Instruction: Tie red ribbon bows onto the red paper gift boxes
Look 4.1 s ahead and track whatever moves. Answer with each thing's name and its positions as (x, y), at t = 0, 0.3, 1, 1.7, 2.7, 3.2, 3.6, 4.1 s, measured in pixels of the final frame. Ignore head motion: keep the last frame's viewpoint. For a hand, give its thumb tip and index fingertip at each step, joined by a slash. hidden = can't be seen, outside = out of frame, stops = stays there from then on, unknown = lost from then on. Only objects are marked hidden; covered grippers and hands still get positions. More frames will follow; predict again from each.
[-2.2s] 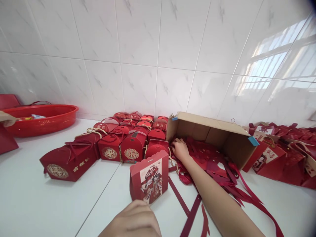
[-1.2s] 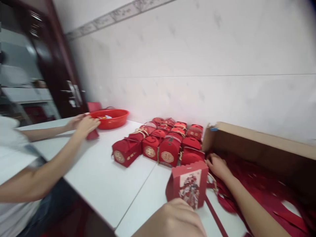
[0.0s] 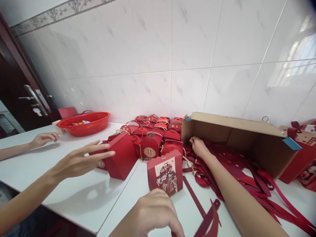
red strap with flower-shaped end: (213, 221) hidden hidden (154, 214) (139, 215) (130, 212) stops
small gold fastener: hidden hidden (188, 191) (183, 206) (165, 202) (152, 221) (152, 224) (148, 225)
right hand: (187, 142)/(188, 139) (190, 139)/(190, 141) (187, 205)/(187, 195) (184, 221)/(178, 215) (163, 208)/(163, 208) (148, 233)/(151, 227) (147, 235)/(150, 229) outside/(144, 231)

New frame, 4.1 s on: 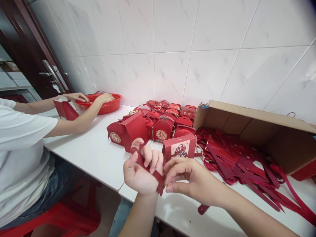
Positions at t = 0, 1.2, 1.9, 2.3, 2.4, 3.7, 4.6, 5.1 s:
red gift box with couple illustration: (179, 150) (179, 150) (182, 160) (182, 161) (181, 161) (181, 157) (189, 146) (188, 162)
red strap with flower-shaped end: (154, 173) (186, 177) (181, 166) (181, 160) (180, 160) (183, 156) (190, 189) (157, 167)
small gold fastener: (166, 186) hidden hidden hidden hidden hidden hidden (186, 150)
left hand: (136, 152)/(143, 144) (166, 139)/(165, 131) (181, 146)/(179, 147) (180, 146)/(181, 148) (180, 146)/(181, 148) (176, 144)/(179, 145) (179, 158)/(189, 151) (171, 158)/(178, 154)
right hand: (162, 194)/(163, 191) (208, 170)/(202, 178) (191, 157)/(191, 158) (187, 148)/(185, 150) (187, 147)/(184, 149) (185, 146)/(185, 143) (192, 153)/(201, 150) (186, 152)/(198, 151)

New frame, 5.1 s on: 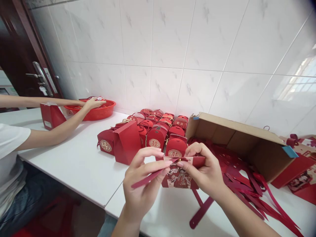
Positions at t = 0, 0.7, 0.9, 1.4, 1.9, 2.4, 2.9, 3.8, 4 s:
red gift box with couple illustration: (181, 171) (179, 164) (179, 164) (180, 166) (181, 172) (179, 174) (178, 175) (179, 181) (178, 182)
red strap with flower-shaped end: (151, 177) (157, 164) (160, 165) (162, 171) (168, 184) (165, 187) (164, 186) (166, 164) (167, 162)
small gold fastener: (179, 159) hidden hidden hidden hidden hidden hidden (178, 173) (177, 172)
left hand: (165, 167)/(171, 163) (154, 163)/(162, 153) (159, 161)/(165, 151) (168, 164)/(172, 160) (170, 179)/(178, 170) (167, 188)/(171, 168) (171, 187)/(168, 163) (170, 169)/(162, 153) (172, 169)/(164, 155)
right hand: (179, 161)/(190, 160) (188, 176)/(192, 186) (188, 176)/(193, 187) (186, 176)/(194, 183) (183, 178)/(189, 179) (183, 181)/(191, 186) (188, 184)/(193, 195) (179, 176)/(193, 176) (181, 174)/(193, 176)

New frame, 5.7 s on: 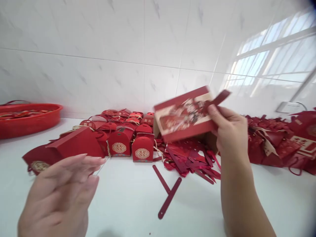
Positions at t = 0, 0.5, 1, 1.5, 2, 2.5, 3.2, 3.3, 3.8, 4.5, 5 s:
plain red gift box: (79, 145) (79, 145) (79, 145) (79, 145) (81, 156) (129, 183) (135, 176) (133, 173) (133, 174) (133, 177) (130, 173)
heap of red ribbons and straps: (190, 158) (190, 158) (190, 158) (190, 158) (190, 158) (190, 158) (190, 158) (190, 158) (190, 158) (190, 158) (184, 153)
right hand: (210, 106)/(205, 107) (241, 112)/(249, 106) (223, 110)/(237, 98) (199, 116)/(210, 97) (198, 119)/(204, 100) (208, 113)/(205, 109) (173, 160)/(175, 156) (174, 155)/(176, 152) (180, 146)/(181, 144) (141, 167)/(141, 160) (185, 169)/(177, 147)

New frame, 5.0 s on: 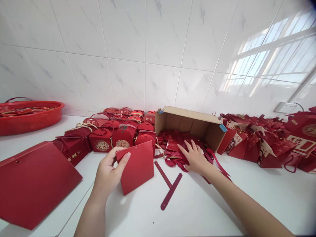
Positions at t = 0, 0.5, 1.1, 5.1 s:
plain red gift box: (136, 167) (136, 164) (137, 164) (142, 155)
heap of red ribbons and straps: (185, 150) (187, 137) (188, 138) (183, 152)
right hand: (185, 165)/(178, 144) (192, 130)/(192, 126) (189, 127)/(190, 123) (194, 138)/(196, 136)

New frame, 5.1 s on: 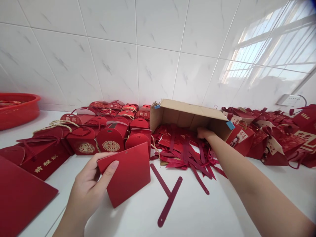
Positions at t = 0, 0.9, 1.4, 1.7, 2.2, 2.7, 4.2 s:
plain red gift box: (127, 174) (126, 177) (127, 178) (129, 176) (131, 174) (130, 174) (122, 181)
small gold fastener: hidden hidden hidden hidden (167, 175) (167, 175) (180, 169)
left hand: (120, 161)/(115, 158) (118, 163)/(116, 160) (118, 163)/(116, 160) (120, 162)/(116, 159) (122, 161)/(116, 158) (120, 162)/(116, 157) (112, 175)/(100, 167)
right hand: (194, 135)/(196, 132) (188, 132)/(190, 130) (165, 173)/(171, 169) (167, 161)/(170, 166) (175, 165)/(167, 164) (175, 172)/(168, 168) (181, 165)/(179, 160)

